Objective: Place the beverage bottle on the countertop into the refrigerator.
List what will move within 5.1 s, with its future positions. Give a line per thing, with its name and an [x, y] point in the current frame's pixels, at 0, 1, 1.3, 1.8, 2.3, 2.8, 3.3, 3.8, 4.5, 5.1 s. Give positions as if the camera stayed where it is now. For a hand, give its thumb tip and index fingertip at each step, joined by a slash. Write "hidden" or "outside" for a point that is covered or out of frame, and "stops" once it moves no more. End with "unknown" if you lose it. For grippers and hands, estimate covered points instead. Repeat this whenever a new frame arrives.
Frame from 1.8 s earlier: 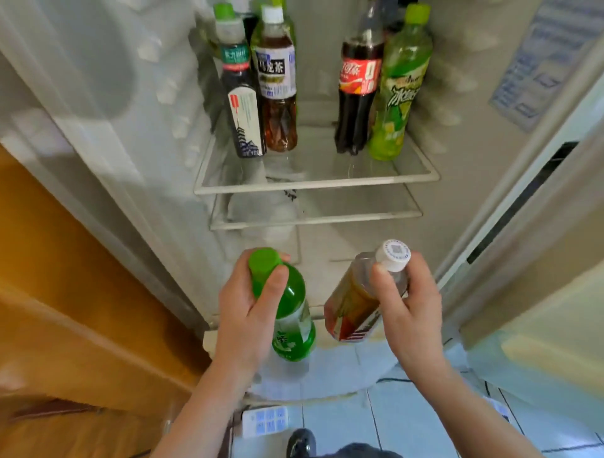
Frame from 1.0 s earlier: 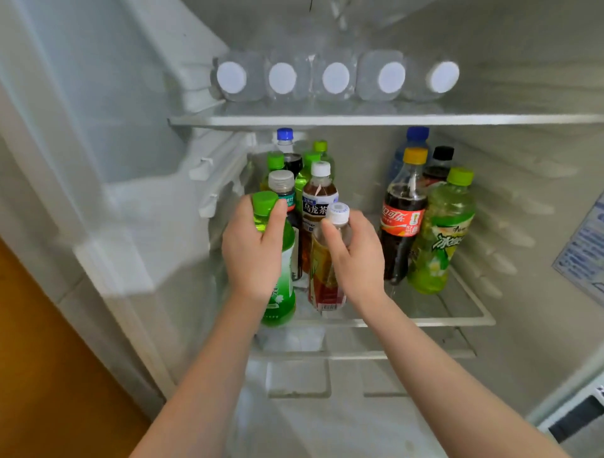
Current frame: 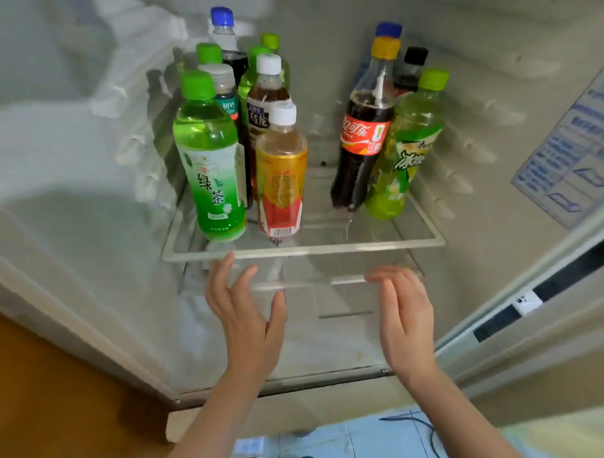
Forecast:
left hand: [277, 290]/[256, 264] outside outside unknown
right hand: [389, 277]/[365, 278] outside unknown

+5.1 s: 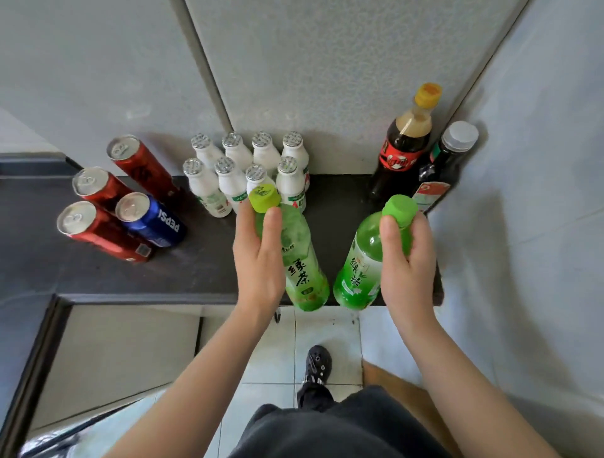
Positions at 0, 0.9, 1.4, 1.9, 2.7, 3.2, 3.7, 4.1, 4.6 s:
green tea bottle with lime-yellow cap: [294, 253] outside outside hidden hidden hidden hidden hidden hidden
green tea bottle with green cap: [370, 257] outside outside hidden hidden hidden hidden hidden hidden
left hand: [271, 207]/[280, 202] outside unknown
right hand: [385, 218]/[380, 216] outside unknown

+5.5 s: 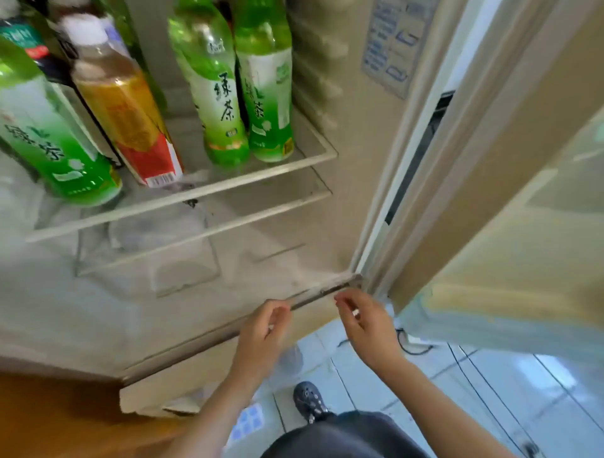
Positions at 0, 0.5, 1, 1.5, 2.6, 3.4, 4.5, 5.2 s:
left hand: [292, 310]/[294, 313] outside outside outside unknown
right hand: [341, 302]/[333, 297] outside outside unknown

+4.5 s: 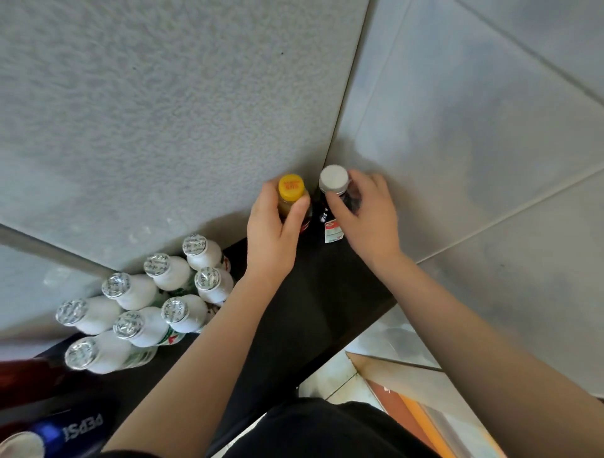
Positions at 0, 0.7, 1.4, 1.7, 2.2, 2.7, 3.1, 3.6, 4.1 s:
cola bottle with yellow cap: [294, 208] [252, 323] outside outside outside hidden hidden hidden hidden
dark tea bottle with gray cap: [333, 208] [320, 212] [337, 429] outside outside hidden hidden hidden hidden
left hand: [303, 196]/[298, 186] [202, 308]/[228, 297] outside outside unknown
right hand: [329, 191]/[342, 172] [310, 198]/[318, 185] outside outside unknown

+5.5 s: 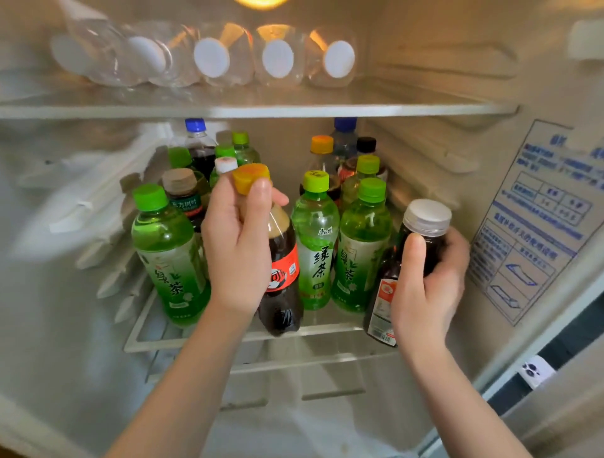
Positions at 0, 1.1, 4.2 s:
dark tea bottle with gray cap: [400, 279] [405, 255] [395, 297]
left hand: [256, 180]/[274, 187] [290, 180]/[270, 148] [309, 140]/[299, 138]
right hand: [421, 240]/[438, 219] [405, 241]/[431, 210] [358, 190]/[370, 176]

